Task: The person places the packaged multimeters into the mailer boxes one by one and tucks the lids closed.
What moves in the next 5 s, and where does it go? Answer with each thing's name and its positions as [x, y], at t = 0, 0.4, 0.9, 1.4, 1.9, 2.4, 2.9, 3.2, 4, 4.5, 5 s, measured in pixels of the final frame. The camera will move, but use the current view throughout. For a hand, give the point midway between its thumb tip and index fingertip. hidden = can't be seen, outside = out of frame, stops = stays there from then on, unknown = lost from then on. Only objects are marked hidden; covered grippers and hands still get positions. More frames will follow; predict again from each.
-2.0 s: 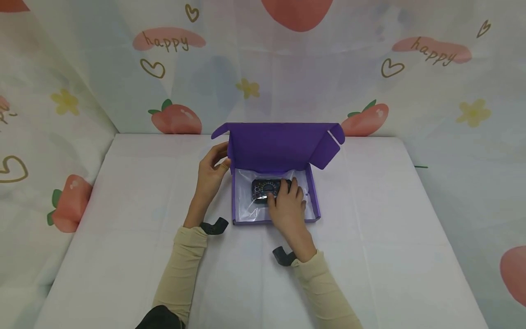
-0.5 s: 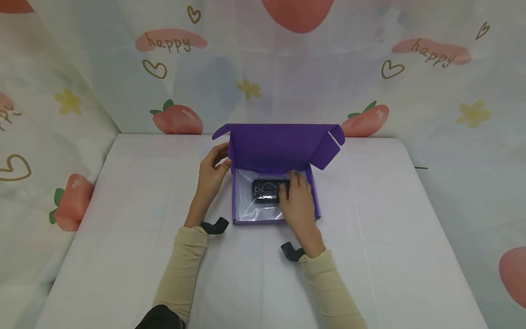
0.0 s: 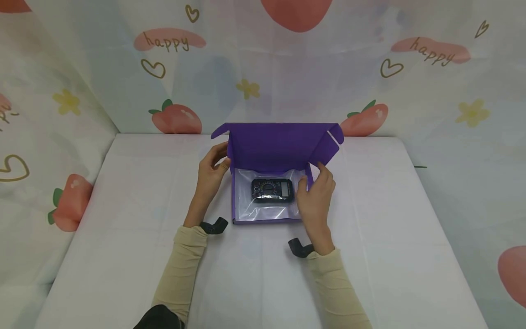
right hand: [321, 170] [335, 165] [332, 162] [326, 163] [324, 160] [322, 157] [323, 161] [326, 162] stops

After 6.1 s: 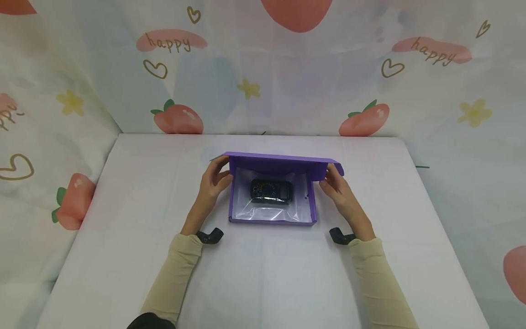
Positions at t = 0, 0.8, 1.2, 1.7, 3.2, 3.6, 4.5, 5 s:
purple mailer box: [274, 186] [274, 190] [274, 191] [273, 191] [273, 194] [272, 196] stops
left hand: [241, 166] [240, 171] [223, 161] [232, 164] [236, 189] [238, 192] [241, 199] [247, 204]
right hand: [327, 172] [333, 176] [346, 170] [344, 171] [332, 197] [329, 203] [325, 208] [325, 208]

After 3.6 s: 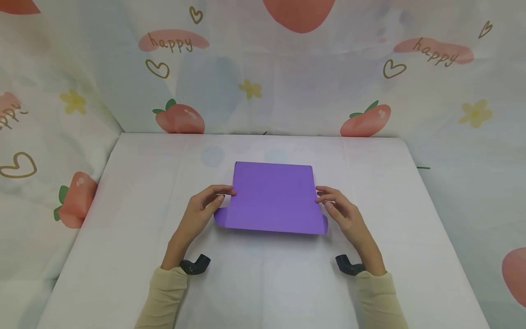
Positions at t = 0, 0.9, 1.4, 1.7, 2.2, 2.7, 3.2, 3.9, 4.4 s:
left hand: [238, 192] [242, 199] [248, 204] [259, 208] [269, 212] [271, 212] [277, 208] stops
right hand: [330, 203] [326, 208] [325, 208] [324, 208] [324, 212] [329, 222] [327, 227] stops

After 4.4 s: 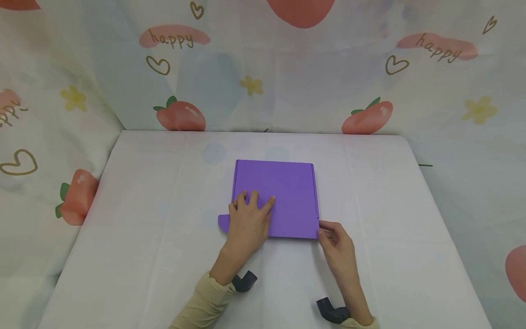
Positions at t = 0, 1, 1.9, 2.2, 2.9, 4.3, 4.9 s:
left hand: [281, 206] [261, 218] [241, 220] [241, 220] [242, 220] [241, 220] [242, 211]
right hand: [328, 227] [298, 219] [273, 216] [273, 216] [273, 216] [275, 218] [317, 209]

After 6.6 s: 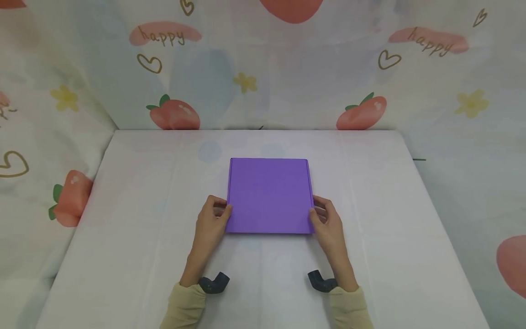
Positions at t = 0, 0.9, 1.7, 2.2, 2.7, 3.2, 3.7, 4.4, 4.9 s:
right hand: [321, 203] [321, 210] [320, 210] [320, 210] [320, 209] [319, 208] [316, 209] [313, 209] [312, 211]

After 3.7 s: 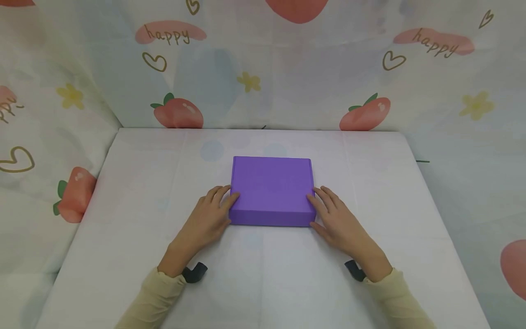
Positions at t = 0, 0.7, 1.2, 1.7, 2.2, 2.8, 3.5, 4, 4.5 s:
left hand: [243, 206] [248, 207] [249, 209] [250, 209] [251, 208] [257, 207] [271, 203] stops
right hand: [319, 210] [316, 210] [315, 211] [314, 209] [314, 208] [313, 208] [296, 203] [291, 202] [290, 202]

